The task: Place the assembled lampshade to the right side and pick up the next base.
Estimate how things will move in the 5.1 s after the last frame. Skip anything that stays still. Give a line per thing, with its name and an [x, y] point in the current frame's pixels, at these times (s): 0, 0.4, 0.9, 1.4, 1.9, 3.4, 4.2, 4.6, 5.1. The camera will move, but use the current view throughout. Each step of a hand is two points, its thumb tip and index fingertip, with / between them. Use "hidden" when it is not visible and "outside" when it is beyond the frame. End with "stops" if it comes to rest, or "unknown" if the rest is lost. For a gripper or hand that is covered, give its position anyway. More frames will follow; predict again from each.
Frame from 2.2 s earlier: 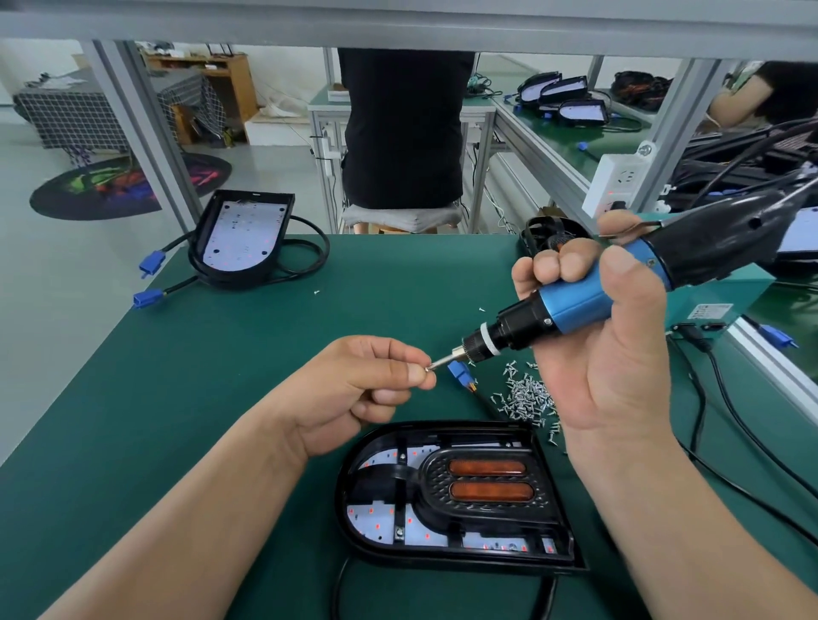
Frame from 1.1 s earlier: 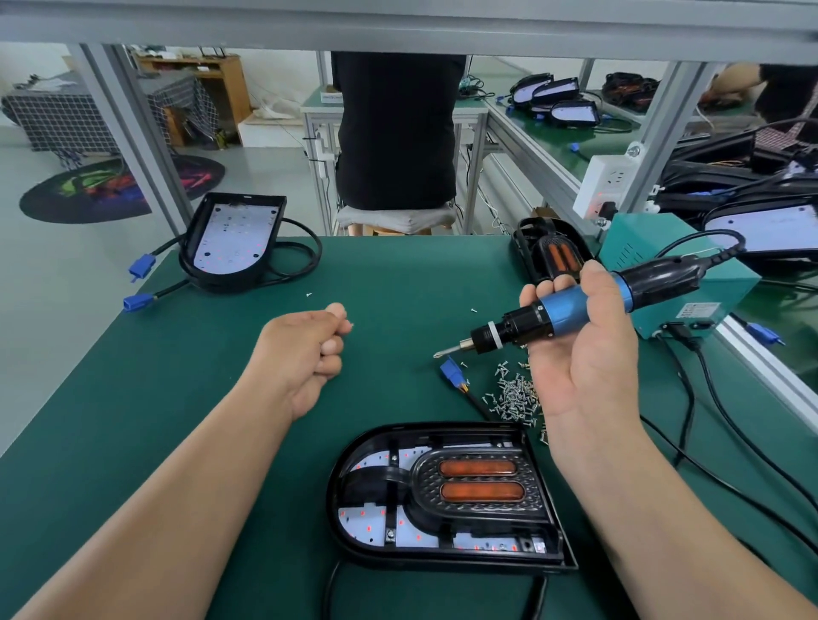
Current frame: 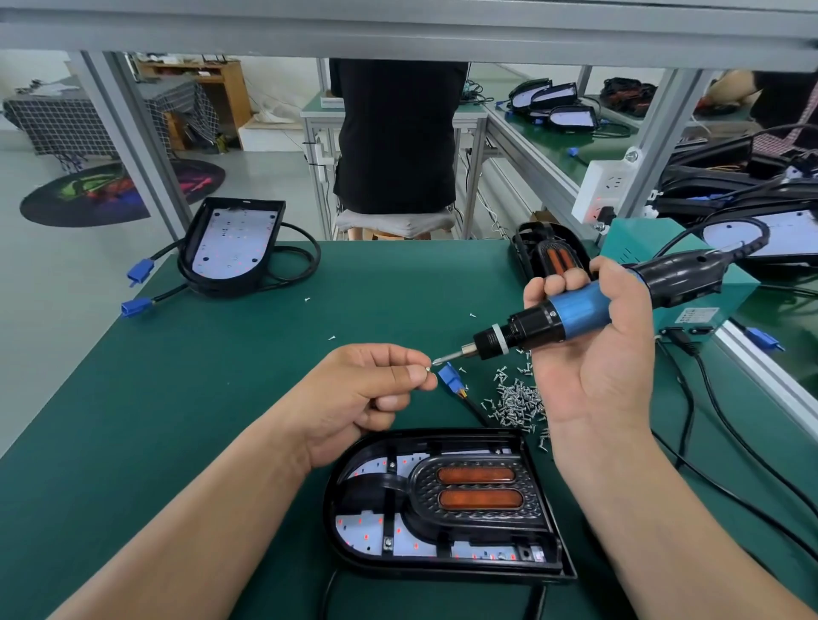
blue and black electric screwdriver: [583, 308] [577, 309] [567, 302] [576, 313] [669, 338] [680, 384] [676, 406] [664, 397] [698, 343]
small silver screw: [428, 368] [428, 370] [420, 360] [424, 363] [513, 458] [527, 557] [526, 575] [525, 572] hidden
left hand: [423, 380]/[426, 372] [422, 381]/[424, 374] [413, 373]/[410, 363] [409, 363]/[415, 359] [439, 414]/[413, 434] [451, 439]/[416, 444] stops
right hand: [591, 266]/[589, 270] [582, 268]/[582, 270] [581, 256]/[574, 268] [594, 268]/[577, 279] [681, 278]/[649, 289] [676, 345]/[607, 322] [646, 382]/[597, 365] [665, 356]/[585, 333] [691, 296]/[666, 313]

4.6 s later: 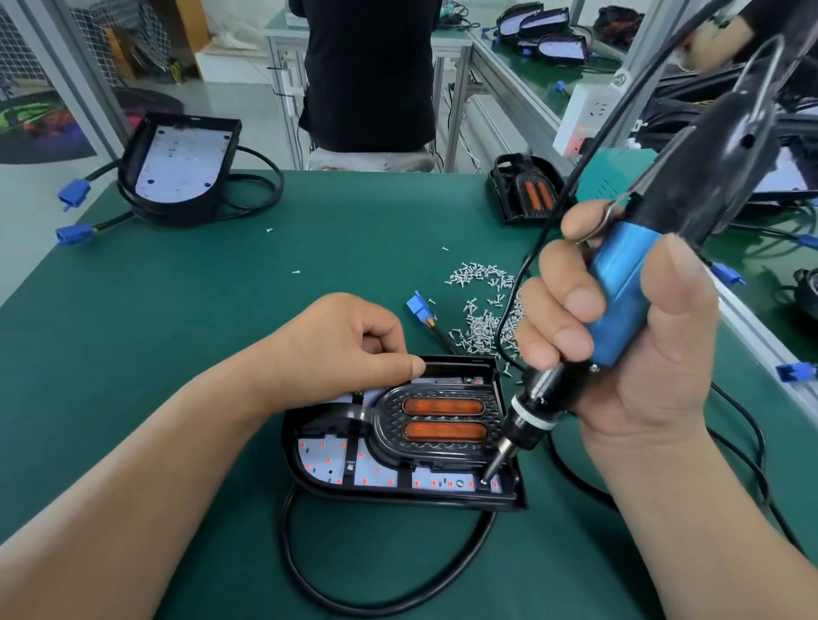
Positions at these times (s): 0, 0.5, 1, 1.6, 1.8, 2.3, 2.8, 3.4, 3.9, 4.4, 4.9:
blue and black electric screwdriver: [626, 281] [663, 260] [631, 284] [633, 313] stops
assembled black lamp with orange lenses: [403, 431] [401, 427] [402, 425] [403, 426] [404, 427] [408, 420] [413, 434] [391, 288] [416, 261] [465, 239] outside
left hand: [419, 365]/[388, 368] [417, 365]/[383, 371] [415, 366]/[381, 372] [421, 357]/[384, 373] [422, 363]/[389, 371] [426, 363]/[422, 296] [421, 370]/[382, 365] [341, 246]/[307, 292] [359, 242]/[319, 297] [383, 242]/[367, 316] [380, 254]/[404, 282]
right hand: [631, 243]/[551, 235] [664, 213]/[638, 233] [613, 289]/[633, 303] [524, 273]/[517, 266] [420, 327]/[443, 323] [406, 338]/[417, 338] [426, 338]/[418, 335] [542, 226]/[481, 254] [431, 293]/[452, 215] [504, 264]/[522, 183] outside

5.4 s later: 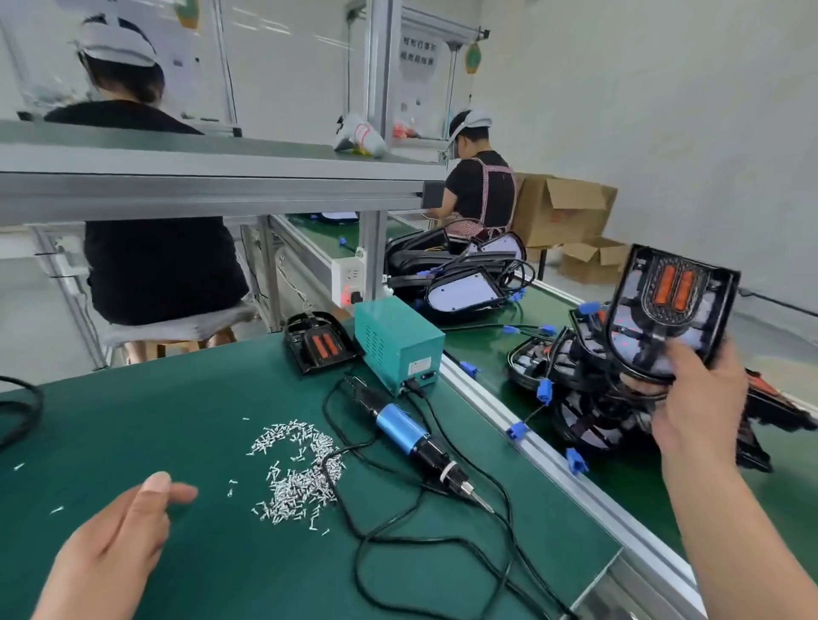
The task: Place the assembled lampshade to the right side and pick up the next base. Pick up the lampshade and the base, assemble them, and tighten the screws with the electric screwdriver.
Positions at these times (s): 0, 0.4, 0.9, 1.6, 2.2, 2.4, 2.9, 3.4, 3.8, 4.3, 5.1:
assembled black lamp with orange lenses: [667, 317] [691, 333] [688, 353] [676, 356] hidden hidden hidden hidden hidden hidden hidden
black lamp base with white LED board: outside outside outside outside outside outside outside outside [5, 365] [106, 451] [152, 552]
left hand: [133, 486]/[173, 498] [133, 482]/[171, 494] [134, 483]/[179, 499] [134, 473]/[182, 491] [130, 490]/[154, 501] [103, 507]/[114, 504] [81, 513]/[79, 510] [54, 512]/[46, 517] [14, 523]/[20, 515] [11, 457]/outside [89, 520]/outside
right hand: [664, 341]/[682, 314] [700, 328]/[716, 339] [685, 352]/[702, 361] [665, 383]/[707, 371] [280, 409]/[279, 391] [167, 430]/[168, 424] outside/[16, 450] outside [50, 399]/[39, 411] [123, 503]/[122, 498] [16, 416]/[49, 412]

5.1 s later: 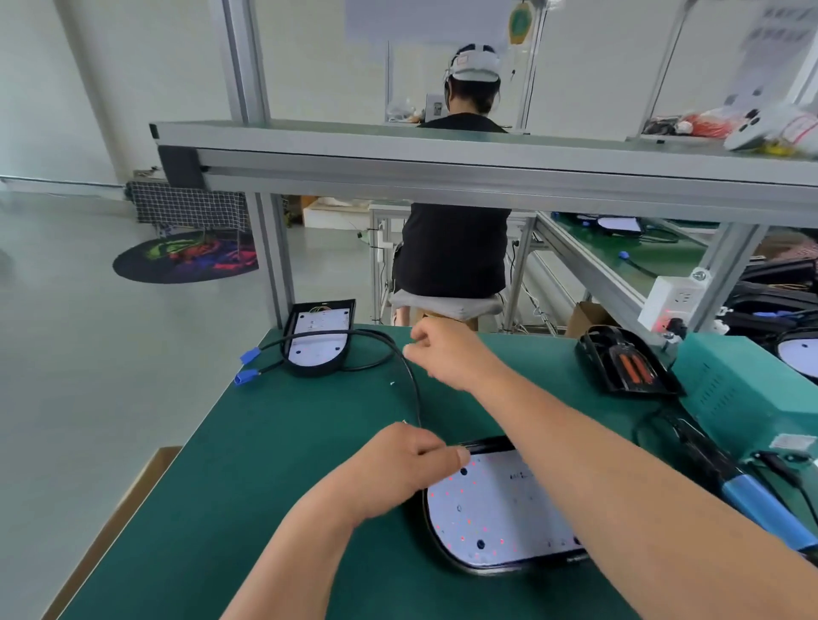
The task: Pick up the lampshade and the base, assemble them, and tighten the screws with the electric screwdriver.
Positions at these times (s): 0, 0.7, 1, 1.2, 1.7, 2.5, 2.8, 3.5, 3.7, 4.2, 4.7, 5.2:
black lamp base with white LED board: [505, 506] [514, 519] [529, 548] [531, 571] [566, 558] outside outside outside outside outside outside outside
black lampshade frame with orange lenses: [626, 362] [626, 362] [626, 362] [626, 362] [626, 362] [622, 359] [615, 359] [622, 403] [570, 532] [561, 612] outside outside
left hand: [464, 453]/[410, 465] [466, 465]/[405, 470] [485, 482]/[419, 475] [492, 498]/[427, 494] [524, 508]/[456, 506] [512, 568]/[445, 548] [517, 575]/[464, 578] [498, 541]/[479, 544] [493, 524]/[464, 529] [503, 484]/[459, 529] [509, 527]/[457, 534] [505, 539]/[443, 530]
right hand: [411, 349]/[422, 352] [447, 332]/[433, 336] [551, 382]/[531, 372] [654, 433]/[622, 413] [623, 546]/[615, 541] [622, 348]/[656, 362] [614, 368]/[646, 374] [639, 444]/[625, 376] [621, 595]/[579, 488] outside/[561, 544] outside/[562, 572] outside/[551, 571]

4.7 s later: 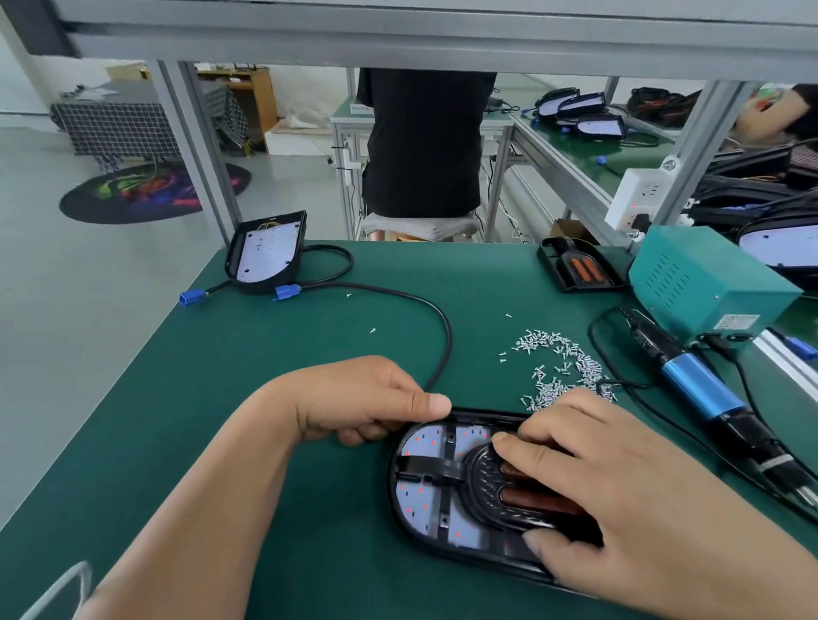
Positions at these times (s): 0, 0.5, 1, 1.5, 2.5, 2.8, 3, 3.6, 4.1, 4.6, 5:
blue and black electric screwdriver: [702, 387] [702, 387] [696, 374] [704, 375] [633, 298] [614, 300] [615, 298] [615, 293] [616, 289] [621, 292] [620, 299]
left hand: [450, 410]/[402, 421] [448, 421]/[388, 418] [421, 378]/[437, 378] [442, 359]/[452, 369] [461, 390]/[475, 384] [467, 386]/[472, 393] [469, 380]/[472, 391] [476, 379]/[478, 393] [476, 387]/[481, 391] [476, 389]/[482, 395] [476, 392]/[483, 398]
right hand: [533, 531]/[499, 444] [528, 531]/[489, 444] [650, 370]/[671, 340] [684, 392]/[720, 397] [612, 262]/[618, 270] [594, 262]/[599, 272] [597, 260]/[601, 268] [592, 259]/[597, 261] [593, 259]/[596, 254] [614, 258]/[604, 264] [616, 265]/[602, 273]

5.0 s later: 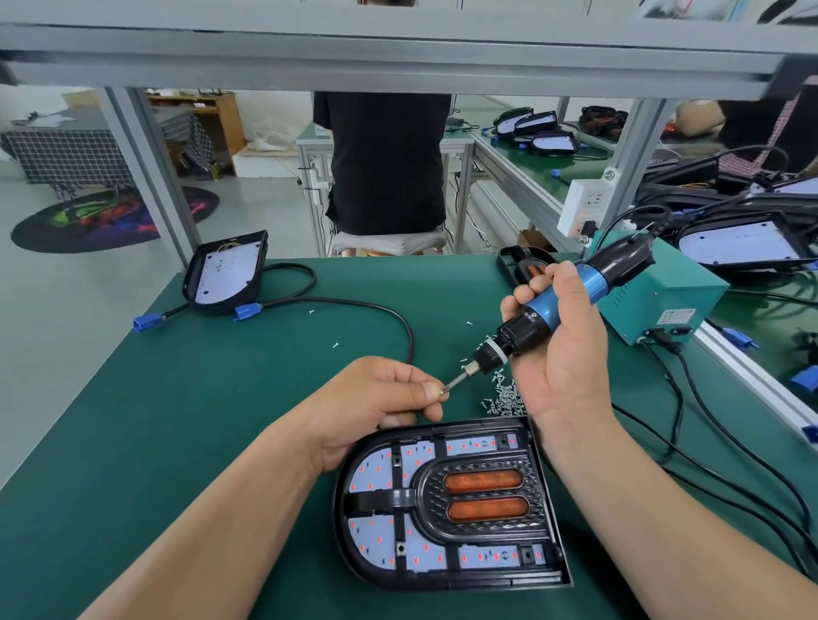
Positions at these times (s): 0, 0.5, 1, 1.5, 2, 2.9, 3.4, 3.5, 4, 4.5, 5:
blue and black electric screwdriver: [562, 299] [563, 298] [565, 298] [649, 273] [629, 272] [584, 287] [576, 290] [574, 290] [571, 297] [591, 304] [586, 306]
black lampshade frame with orange lenses: [460, 497] [460, 497] [460, 497] [460, 493] [460, 485] [461, 483] [460, 479] [459, 479] [462, 479] [470, 509] [470, 509]
small silver screw: [444, 390] [442, 386] [439, 378] [508, 392] [502, 424] [495, 433] [492, 433] [493, 432] [492, 434] hidden hidden
left hand: [436, 398]/[442, 403] [434, 396]/[440, 401] [433, 377]/[441, 390] [452, 429]/[443, 439] [452, 425]/[439, 436] [451, 427]/[430, 443] [449, 432]/[424, 447] [448, 431]/[423, 447] [451, 432]/[427, 446] [405, 396]/[433, 392] [439, 387]/[458, 396]
right hand: [556, 267]/[545, 276] [553, 267]/[548, 277] [567, 264]/[552, 275] [637, 237]/[622, 235] [591, 258]/[578, 240] [541, 280]/[534, 257] [535, 279]/[534, 268] [529, 285]/[538, 277] [525, 289]/[523, 270] [574, 272]/[566, 274] [570, 272]/[562, 278]

